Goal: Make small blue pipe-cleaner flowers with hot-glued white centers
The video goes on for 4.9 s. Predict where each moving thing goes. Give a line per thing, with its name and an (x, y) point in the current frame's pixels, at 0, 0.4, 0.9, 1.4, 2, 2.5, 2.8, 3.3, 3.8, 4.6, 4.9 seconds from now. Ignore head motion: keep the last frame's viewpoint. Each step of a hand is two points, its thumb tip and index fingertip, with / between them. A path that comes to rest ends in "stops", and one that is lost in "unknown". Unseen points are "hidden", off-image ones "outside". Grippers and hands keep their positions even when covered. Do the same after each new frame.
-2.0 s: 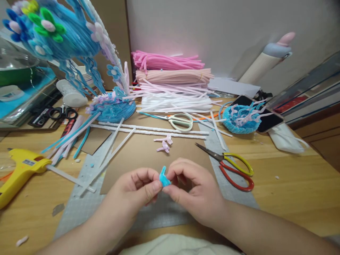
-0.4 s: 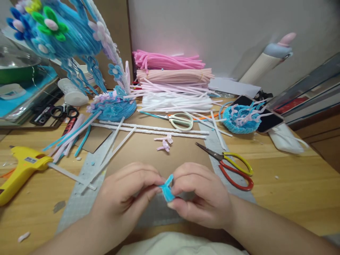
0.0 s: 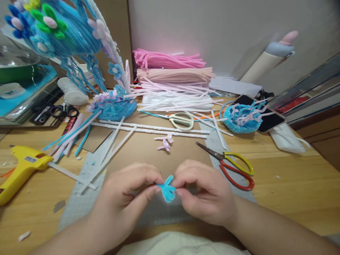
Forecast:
small blue pipe-cleaner flower: (167, 190) (170, 189) (169, 179) (168, 178) (165, 177) (164, 176) (164, 175) (164, 179) stops
left hand: (160, 183)/(166, 189) (158, 187)/(169, 193) (166, 191)/(165, 188) (155, 183)/(164, 183) (154, 183)/(166, 186) (156, 184)/(161, 186) (159, 182)/(160, 188) (156, 186)/(157, 194) (154, 181)/(158, 188) (167, 179)/(164, 176) (160, 171)/(162, 170)
right hand: (176, 188)/(173, 192) (175, 186)/(171, 191) (175, 183)/(175, 194) (174, 181)/(171, 191) (173, 185)/(170, 187) (173, 183)/(167, 183) (170, 180)/(168, 184) (170, 186)/(172, 194) (173, 177)/(171, 179) (171, 184)/(164, 183) (173, 184)/(168, 184)

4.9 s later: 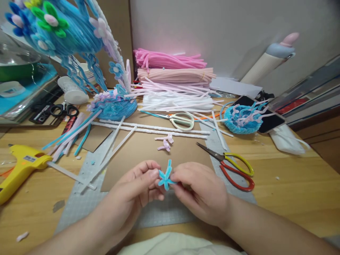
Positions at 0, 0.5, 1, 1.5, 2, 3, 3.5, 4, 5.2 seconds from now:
small blue pipe-cleaner flower: (166, 179) (163, 177) (163, 178) (164, 177) (162, 177) (162, 175) (162, 179) (161, 174) (163, 179)
left hand: (161, 172)/(163, 170) (170, 179)/(166, 174) (171, 184)/(166, 179) (166, 182)/(168, 179) (166, 181)/(168, 176) (168, 178)/(163, 175) (169, 181)/(166, 180) (167, 176)/(162, 173) (169, 181)/(167, 178)
right hand: (174, 185)/(169, 185) (171, 184)/(166, 182) (171, 186)/(168, 190) (168, 183)/(172, 184) (172, 179)/(165, 173) (170, 182)/(164, 181) (168, 182)/(171, 188) (170, 175)/(168, 176) (167, 181)/(172, 185)

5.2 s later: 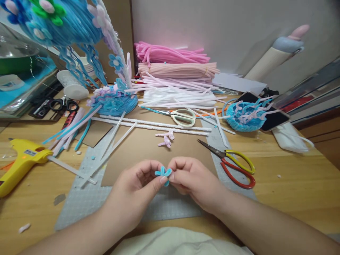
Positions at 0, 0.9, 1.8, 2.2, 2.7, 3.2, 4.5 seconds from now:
small blue pipe-cleaner flower: (164, 175) (164, 174) (165, 178) (161, 171) (161, 177) (162, 175) (165, 166)
left hand: (169, 177)/(167, 174) (171, 174)/(166, 178) (171, 175)/(166, 176) (167, 170)/(163, 169) (172, 176)/(162, 177) (169, 177)/(163, 175) (161, 162)/(163, 165)
right hand: (168, 177)/(172, 180) (170, 177)/(166, 180) (173, 177)/(166, 177) (170, 176)/(164, 179) (169, 181)/(168, 187) (170, 179)/(168, 186) (165, 170)/(171, 175)

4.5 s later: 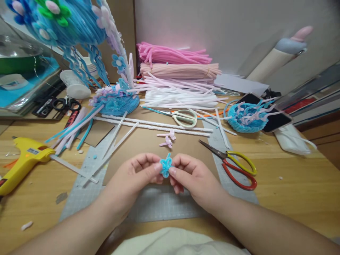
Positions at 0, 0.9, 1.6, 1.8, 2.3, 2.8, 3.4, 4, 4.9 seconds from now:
left hand: (163, 162)/(164, 165) (172, 174)/(166, 175) (173, 174)/(167, 174) (168, 167)/(165, 173) (173, 174)/(167, 174) (168, 172)/(164, 172) (169, 172)/(163, 171) (171, 177)/(167, 174) (167, 169)/(162, 172)
right hand: (166, 170)/(173, 175) (166, 172)/(168, 172) (163, 179)/(169, 167) (170, 172)/(173, 162) (165, 174)/(169, 178) (165, 175)/(167, 182) (168, 176)/(169, 174) (170, 176)/(169, 180) (165, 175)/(168, 176)

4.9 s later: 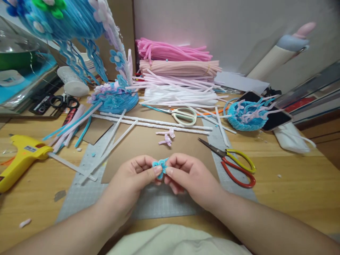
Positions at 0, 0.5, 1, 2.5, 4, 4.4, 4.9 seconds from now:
left hand: (166, 167)/(161, 170) (167, 170)/(163, 177) (168, 171)/(164, 174) (168, 172)/(164, 172) (166, 170)/(166, 169) (170, 174)/(166, 171) (170, 172)/(165, 169)
right hand: (164, 172)/(167, 174) (169, 177)/(167, 185) (170, 176)/(165, 178) (169, 176)/(165, 175) stops

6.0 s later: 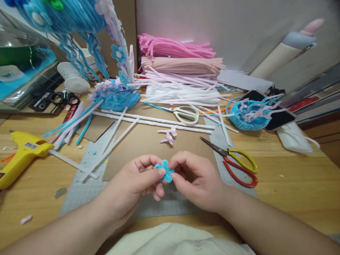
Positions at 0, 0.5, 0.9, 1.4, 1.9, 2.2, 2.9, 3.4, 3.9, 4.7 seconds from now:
left hand: (169, 169)/(166, 171) (171, 174)/(165, 173) (162, 181)/(165, 182) (169, 175)/(163, 173) (171, 176)/(164, 175) (172, 175)/(165, 176) (171, 170)/(166, 167) (172, 172)/(167, 174) (173, 174)/(165, 177) (169, 166)/(165, 167)
right hand: (172, 175)/(169, 174) (168, 175)/(170, 179) (167, 179)/(170, 182) (169, 178)/(167, 176) (170, 177)/(167, 174) (171, 177)/(167, 176) (171, 171)/(168, 179) (169, 172)/(171, 175) (172, 179)/(168, 177) (170, 173)/(168, 171)

